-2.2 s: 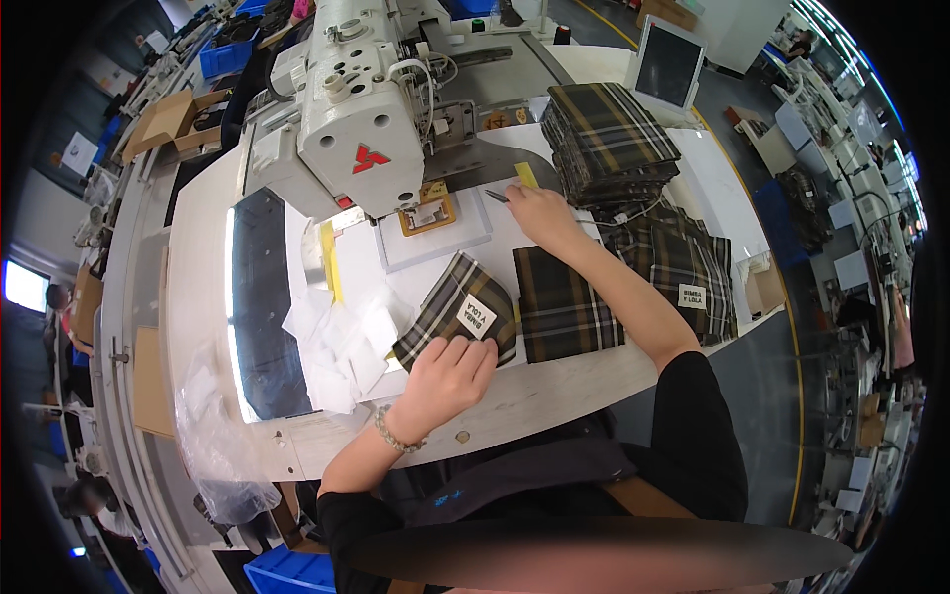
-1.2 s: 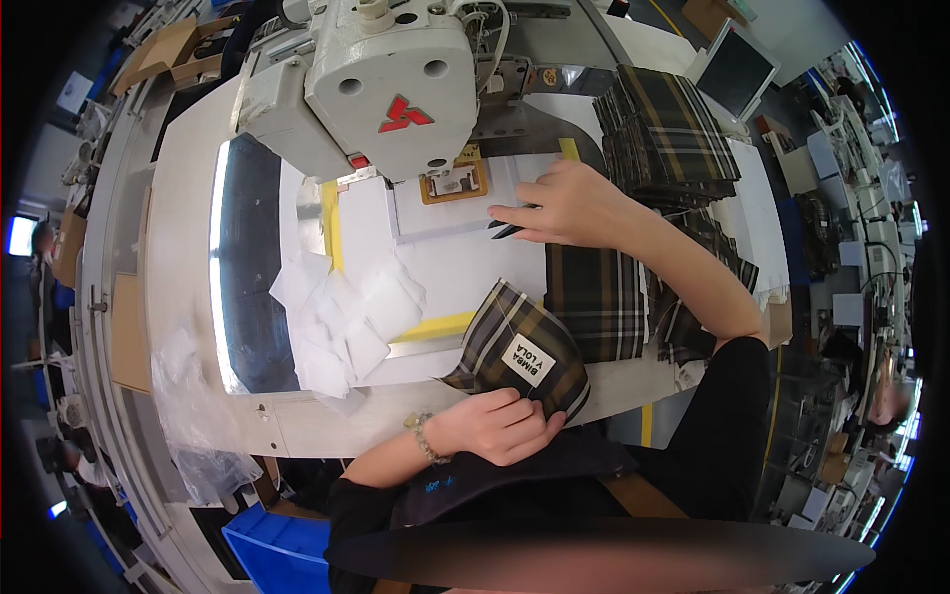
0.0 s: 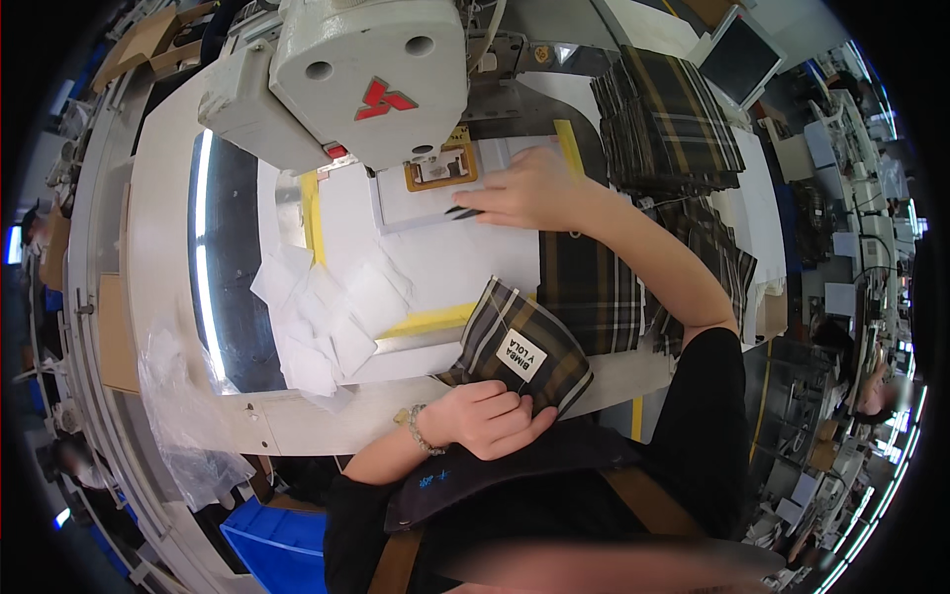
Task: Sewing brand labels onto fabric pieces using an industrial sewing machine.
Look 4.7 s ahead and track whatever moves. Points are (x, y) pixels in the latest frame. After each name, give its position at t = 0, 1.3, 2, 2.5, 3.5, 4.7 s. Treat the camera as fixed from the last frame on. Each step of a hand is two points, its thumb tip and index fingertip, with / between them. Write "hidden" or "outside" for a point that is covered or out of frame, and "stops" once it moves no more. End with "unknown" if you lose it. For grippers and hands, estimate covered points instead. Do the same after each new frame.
plaid fabric piece with brand label: (518, 347) (510, 348) (535, 371) (497, 419) (525, 277) (491, 352)
green and black thread snips: (471, 212) (463, 254) (491, 238) stops
left hand: (526, 410)/(545, 408) (524, 400)/(543, 395) (518, 422)/(537, 421) (511, 454)/(531, 459) (465, 332)/(452, 290) (445, 383)/(422, 348)
right hand: (488, 223)/(464, 207) (477, 257)/(461, 244) (502, 298)/(507, 278) (568, 359)/(510, 396) (553, 275)/(544, 259) (547, 348)/(526, 309)

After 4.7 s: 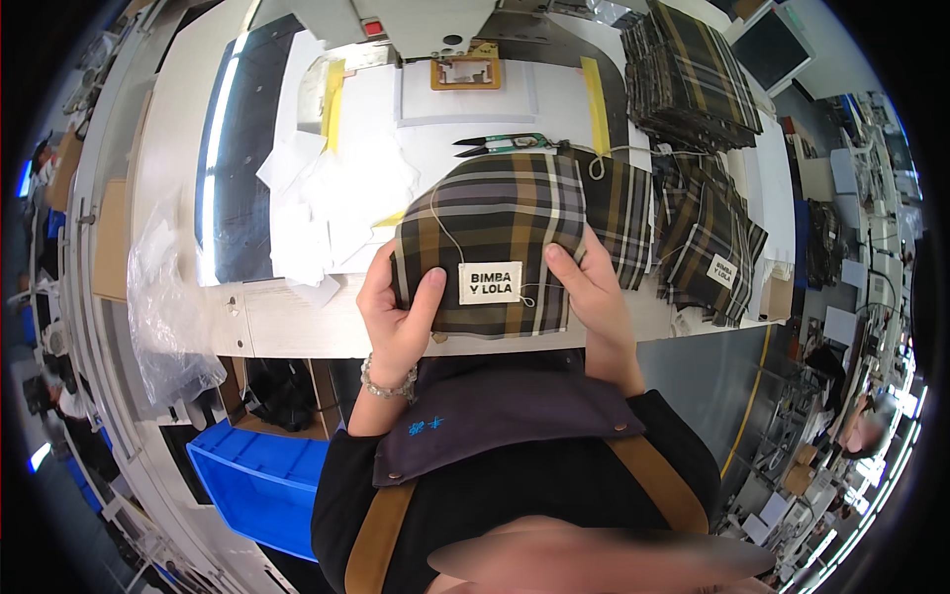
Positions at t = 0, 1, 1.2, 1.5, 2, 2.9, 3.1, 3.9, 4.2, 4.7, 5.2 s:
plaid fabric piece with brand label: (490, 245) (496, 194) (496, 192) (489, 189) (488, 188) (513, 187) (514, 188) (500, 190) (493, 211) (492, 182) (491, 144)
left hand: (438, 271)/(419, 230) (440, 219)/(421, 165) (443, 217)/(424, 161) (447, 218)/(418, 155) (458, 227)/(420, 149) (481, 242)/(435, 147) (481, 241)/(435, 148) (460, 233)/(417, 164) (447, 239)/(412, 177) (468, 227)/(423, 147) (471, 201)/(401, 124)
right hand: (550, 250)/(531, 211) (543, 200)/(550, 149) (543, 206)/(547, 153) (534, 204)/(537, 149) (533, 203)/(534, 150) (563, 190)/(556, 139) (560, 191)/(556, 140) (548, 200)/(542, 172) (525, 231)/(538, 233) (544, 171)/(525, 150) (531, 172)/(531, 116)

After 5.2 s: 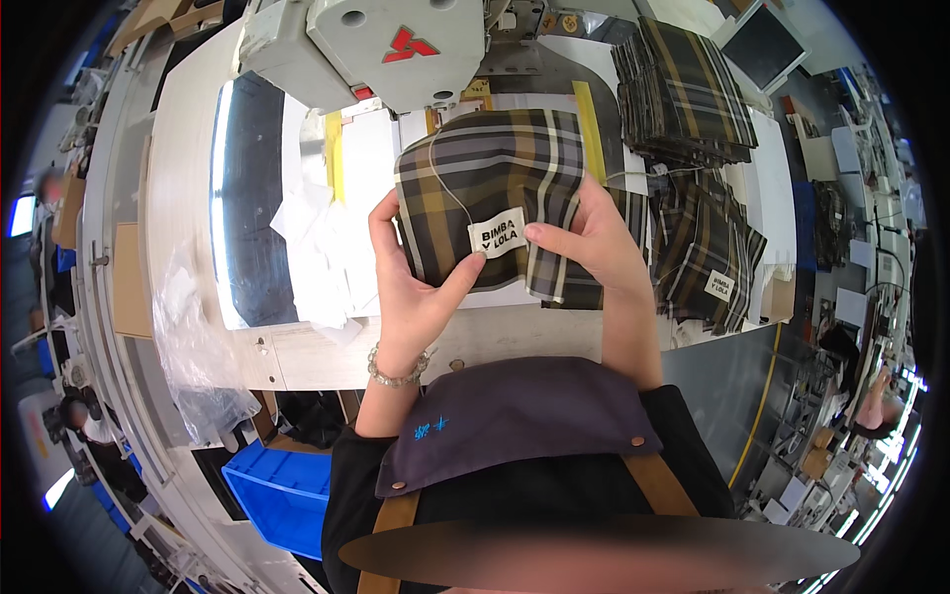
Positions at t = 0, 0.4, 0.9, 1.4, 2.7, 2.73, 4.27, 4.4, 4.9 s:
plaid fabric piece with brand label: (490, 200) (517, 227) (499, 223) (508, 225) (519, 234) (519, 234) (706, 201) (753, 217) (732, 235)
left hand: (476, 255)/(403, 187) (468, 249)/(408, 186) (463, 259)/(409, 192) (468, 262)/(459, 213) (478, 295)/(466, 230) (478, 294)/(465, 229) (476, 290)/(467, 235) (470, 282)/(463, 232) (365, 264)/(347, 225)
right hand: (528, 227)/(526, 165) (530, 258)/(543, 194) (527, 232)/(529, 185) (529, 231)/(531, 190) (561, 239)/(566, 190) (562, 240)/(566, 190) (744, 219)/(760, 200) (779, 247)/(809, 241) (770, 258)/(807, 254)

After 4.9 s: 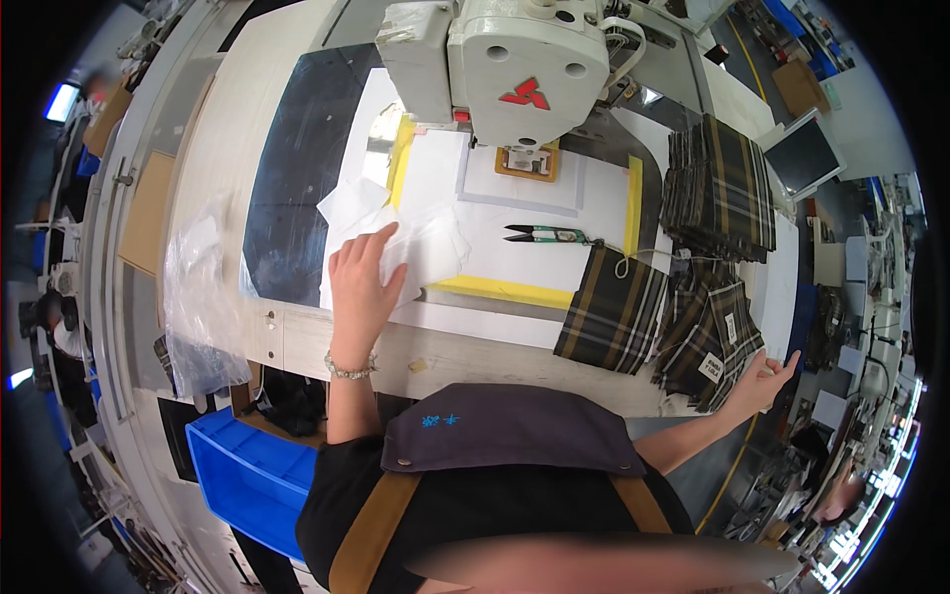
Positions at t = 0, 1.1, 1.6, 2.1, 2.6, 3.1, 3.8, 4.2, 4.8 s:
small white backing square: hidden (363, 322) (365, 320) (483, 310) (498, 296) (507, 295) (546, 203) (542, 201) (541, 194)
left hand: (400, 269)/(396, 228) (361, 304)/(348, 278) (360, 304)/(355, 289) (465, 305)/(466, 289) (480, 292)/(481, 242) (494, 288)/(487, 285) (518, 206)/(528, 202) (525, 199)/(534, 196) (528, 213)/(538, 208)
right hand: (763, 351)/(798, 354) (673, 274)/(678, 247) (635, 276)/(638, 249) (532, 295)/(521, 274) (513, 298)/(512, 304) (512, 300)/(514, 293) (560, 214)/(553, 200) (546, 209)/(542, 199) (555, 213)/(550, 202)

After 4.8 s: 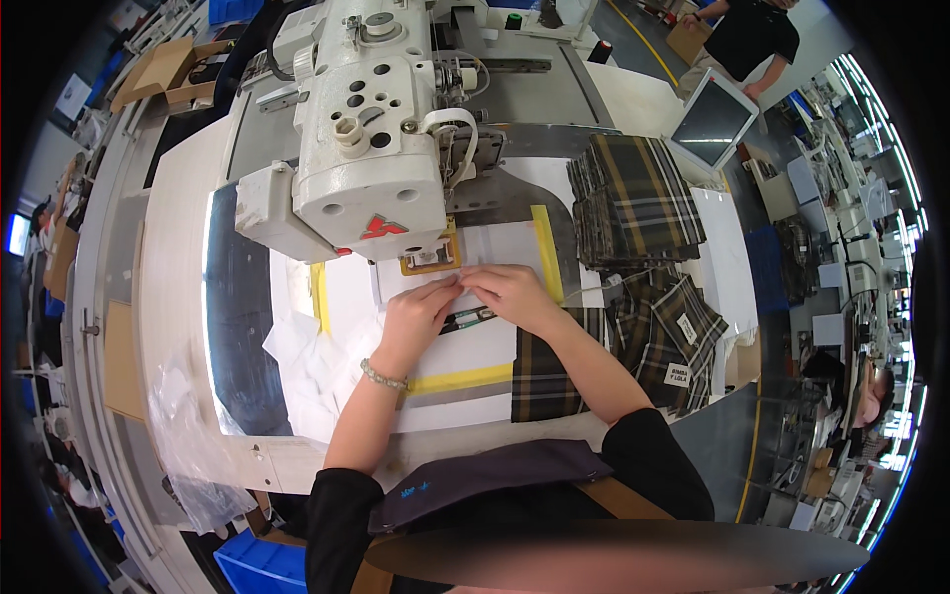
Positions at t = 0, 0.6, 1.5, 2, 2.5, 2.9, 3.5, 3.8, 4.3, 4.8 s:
small white backing square: (454, 278) (435, 265) (432, 256) (432, 255) (432, 253) (431, 254) (432, 252) (429, 252) hidden hidden
left hand: (449, 298)/(456, 291) (445, 295)/(442, 286) (441, 303)/(440, 279) (438, 301)/(438, 277) (449, 303)/(446, 278) (448, 302)/(445, 276) (451, 304)/(450, 283) (454, 293)/(447, 266) (462, 284)/(449, 255) (466, 271)/(452, 237)
right hand: (474, 289)/(466, 281) (478, 295)/(457, 286) (473, 304)/(453, 289) (465, 306)/(450, 288) stops

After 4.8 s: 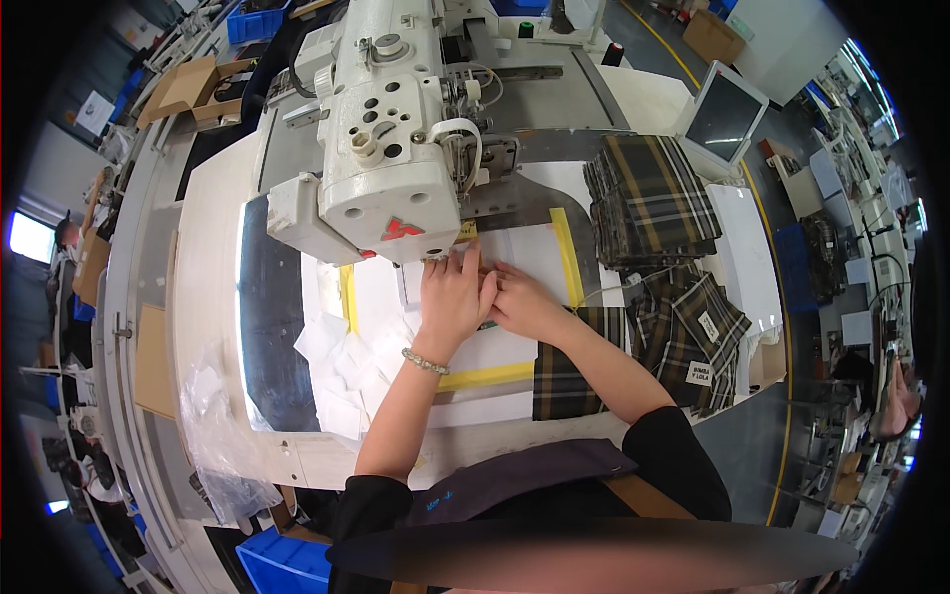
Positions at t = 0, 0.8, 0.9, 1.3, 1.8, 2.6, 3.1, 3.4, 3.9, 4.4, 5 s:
green and black thread snips: (487, 324) (478, 311) (476, 309) (472, 303) (611, 282) (661, 318) (653, 336) (647, 348) stops
plaid fabric piece without label: (572, 370) (572, 370) (572, 370) (572, 370) (572, 370) (575, 353) (554, 347) (542, 352) (542, 331) (560, 292) (548, 285)
left hand: (490, 276)/(475, 243) (504, 312)/(508, 296) (503, 329)/(510, 318) (491, 377)/(496, 369) (491, 387)/(496, 379) (537, 386)/(539, 379) (514, 356)/(511, 349) (494, 356)/(490, 348) (480, 371)/(488, 366) (493, 323)/(503, 316) (476, 302)/(486, 293)
right hand: (485, 308)/(477, 289) (478, 318)/(477, 298) (479, 316)/(479, 297) (484, 308)/(484, 301) (606, 282)/(607, 268) (663, 323)/(669, 309) (599, 356)/(596, 327) (570, 377)/(573, 379) (592, 374)/(575, 351) (591, 351)/(584, 314) (572, 336)/(569, 305)

